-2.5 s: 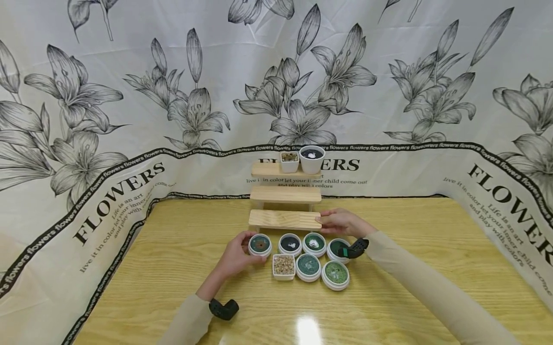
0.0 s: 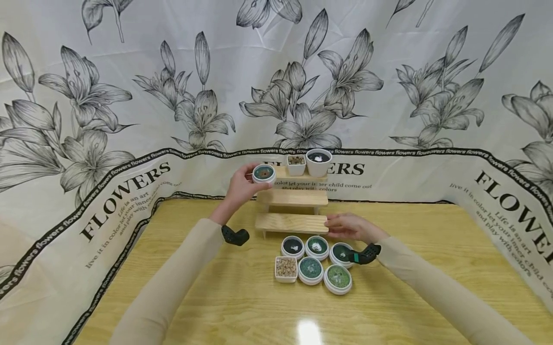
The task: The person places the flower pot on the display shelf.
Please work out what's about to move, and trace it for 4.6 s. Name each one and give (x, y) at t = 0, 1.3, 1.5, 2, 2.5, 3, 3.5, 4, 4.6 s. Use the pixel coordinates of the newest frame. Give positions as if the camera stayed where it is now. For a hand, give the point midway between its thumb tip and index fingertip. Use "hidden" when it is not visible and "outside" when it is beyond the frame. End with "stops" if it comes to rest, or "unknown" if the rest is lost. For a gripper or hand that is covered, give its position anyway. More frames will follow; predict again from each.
round white pot with teal filling and red center: (264, 173) (269, 167) stops
left hand: (274, 173) (280, 167) (280, 166) (281, 165) (279, 165) (278, 165) (277, 183) (281, 206) (281, 234)

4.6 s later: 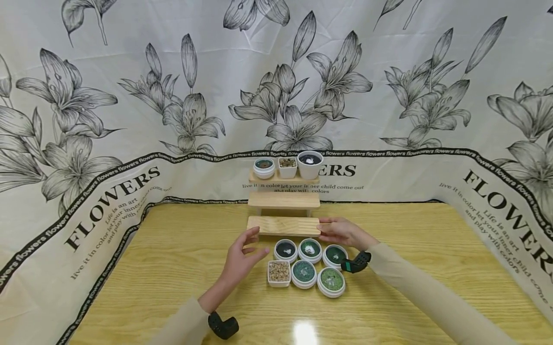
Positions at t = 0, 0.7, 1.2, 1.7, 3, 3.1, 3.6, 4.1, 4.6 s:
square white pot with light pebbles: (278, 273) (278, 273) (279, 273) (280, 273) (282, 258) (284, 255) (291, 238) (301, 221) (305, 206)
left hand: (273, 237) (284, 258) (288, 267) (289, 270) (291, 258) (292, 255) (299, 238) (309, 221) (313, 206)

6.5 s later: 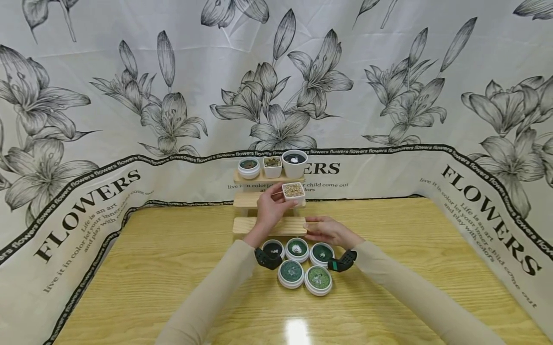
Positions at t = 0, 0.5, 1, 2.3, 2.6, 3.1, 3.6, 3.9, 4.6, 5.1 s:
left hand: (299, 191) (299, 191) (300, 191) (289, 222) (282, 232) (273, 246) (276, 247) (278, 247) (281, 253) (283, 253)

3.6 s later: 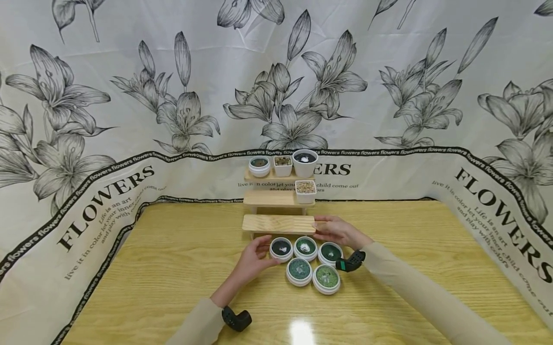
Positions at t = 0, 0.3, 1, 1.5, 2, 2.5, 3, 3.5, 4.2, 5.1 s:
round white pot with black filling: (281, 249) (281, 249) (281, 252) (281, 252) (277, 251) (274, 250) (272, 249) (275, 245) (276, 229) (280, 208)
left hand: (285, 246) (287, 246) (289, 252) (291, 252) (288, 251) (284, 249) (283, 249) (286, 244) (287, 228) (290, 208)

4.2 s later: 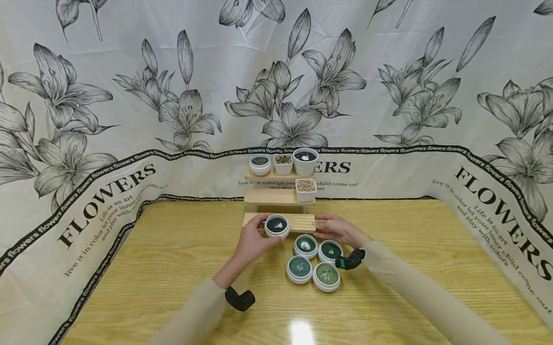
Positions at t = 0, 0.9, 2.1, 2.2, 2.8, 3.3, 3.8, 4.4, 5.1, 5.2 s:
round white pot with black filling: (276, 226) (280, 205) (283, 193) stops
left hand: (287, 225) (290, 206) (293, 192) (293, 191) (290, 192) (290, 191) (288, 192) (285, 199) (295, 223) (296, 227)

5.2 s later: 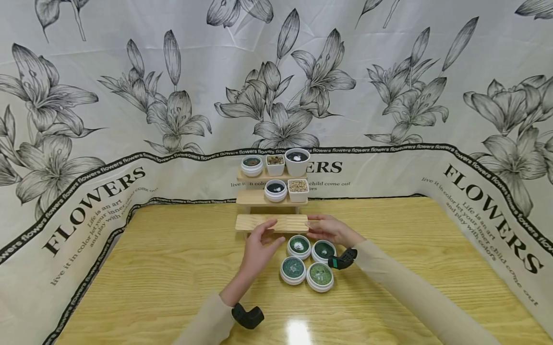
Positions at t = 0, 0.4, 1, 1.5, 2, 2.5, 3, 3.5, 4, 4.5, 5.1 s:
round white pot with teal filling and pale flower: (293, 270) (293, 270) (293, 270) (293, 270) (293, 269) (293, 269) (291, 270) (284, 269) (272, 259) (263, 244) (255, 223)
left hand: (289, 228) (294, 244) (299, 263) (301, 268) (302, 268) (302, 268) (301, 269) (294, 268) (282, 258) (273, 243) (265, 223)

